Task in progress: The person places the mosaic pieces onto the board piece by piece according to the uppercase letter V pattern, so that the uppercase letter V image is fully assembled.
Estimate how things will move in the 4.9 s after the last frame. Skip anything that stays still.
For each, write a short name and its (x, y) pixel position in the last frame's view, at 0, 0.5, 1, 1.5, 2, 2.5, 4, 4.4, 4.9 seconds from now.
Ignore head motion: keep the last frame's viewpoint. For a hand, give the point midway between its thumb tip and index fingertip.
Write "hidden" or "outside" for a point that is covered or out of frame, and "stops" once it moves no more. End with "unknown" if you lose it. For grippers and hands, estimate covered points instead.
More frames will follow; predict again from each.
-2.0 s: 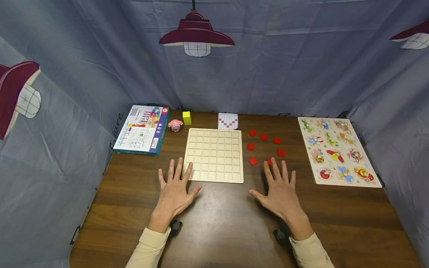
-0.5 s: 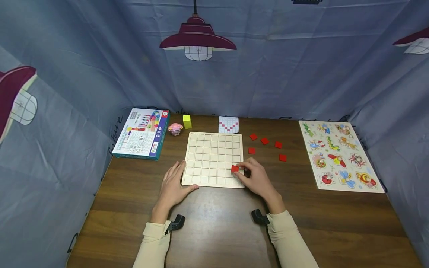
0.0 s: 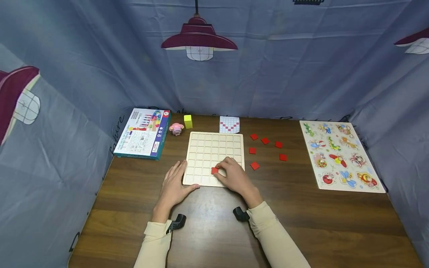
red square mosaic tile: (255, 166) (255, 166) (255, 166) (256, 165) (256, 165) (257, 165) (209, 164) stops
right hand: (219, 172) (218, 173) (221, 170) (258, 166) (262, 167) (263, 166) (214, 164) stops

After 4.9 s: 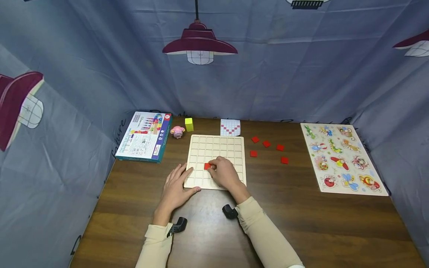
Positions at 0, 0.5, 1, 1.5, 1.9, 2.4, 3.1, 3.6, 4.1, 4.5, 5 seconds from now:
red square mosaic tile: (285, 160) (285, 160) (285, 160) (285, 160) (284, 162) (282, 163) (283, 163) (282, 164) (280, 165) (252, 164) (213, 161)
right hand: (213, 167) (216, 164) (277, 161) (290, 161) (290, 163) (290, 164) (290, 166) (289, 166) (286, 167) (257, 166) (219, 163)

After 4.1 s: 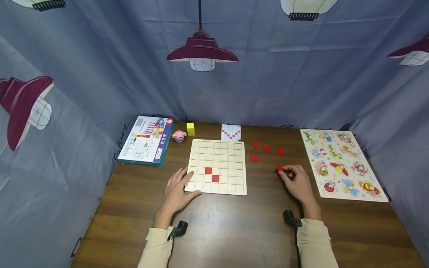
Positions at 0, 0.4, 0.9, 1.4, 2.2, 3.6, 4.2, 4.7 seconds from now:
red square mosaic tile: (280, 169) (252, 167) (214, 165) (204, 163) stops
right hand: (286, 171) (257, 170) (219, 167) (209, 163) (206, 163) (259, 159) stops

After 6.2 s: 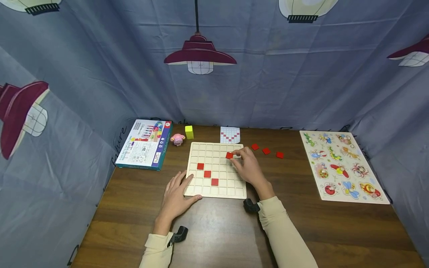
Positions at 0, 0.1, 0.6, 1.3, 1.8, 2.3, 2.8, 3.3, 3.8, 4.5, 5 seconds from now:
red square mosaic tile: (229, 156) (224, 155) (200, 158) (194, 159) stops
right hand: (235, 158) (230, 157) (205, 158) (199, 159) (199, 159) (202, 156) (261, 155) (285, 156) stops

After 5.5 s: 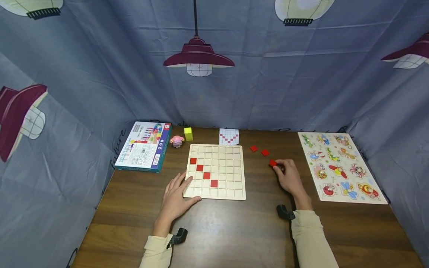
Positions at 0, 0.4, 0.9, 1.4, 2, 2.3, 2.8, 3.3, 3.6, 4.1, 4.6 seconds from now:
red square mosaic tile: (273, 163) (261, 169) (233, 174) (222, 176) stops
red square mosaic tile: (265, 153) (265, 153) (265, 153) (265, 153) (265, 153) (265, 153) (265, 154) (266, 155) (266, 156) (254, 164) (230, 169)
right hand: (280, 165) (266, 171) (238, 176) (228, 177) (227, 177) (227, 177) (264, 158) (270, 154) (272, 156) (259, 165) (236, 170)

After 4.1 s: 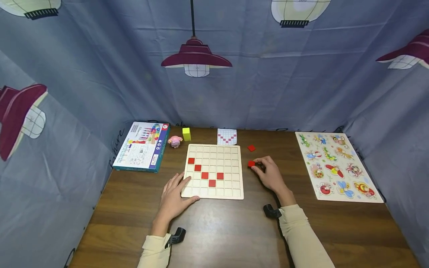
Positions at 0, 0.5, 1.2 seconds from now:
red square mosaic tile: (251, 164) (228, 169) (228, 170)
right hand: (257, 165) (234, 170) (239, 165)

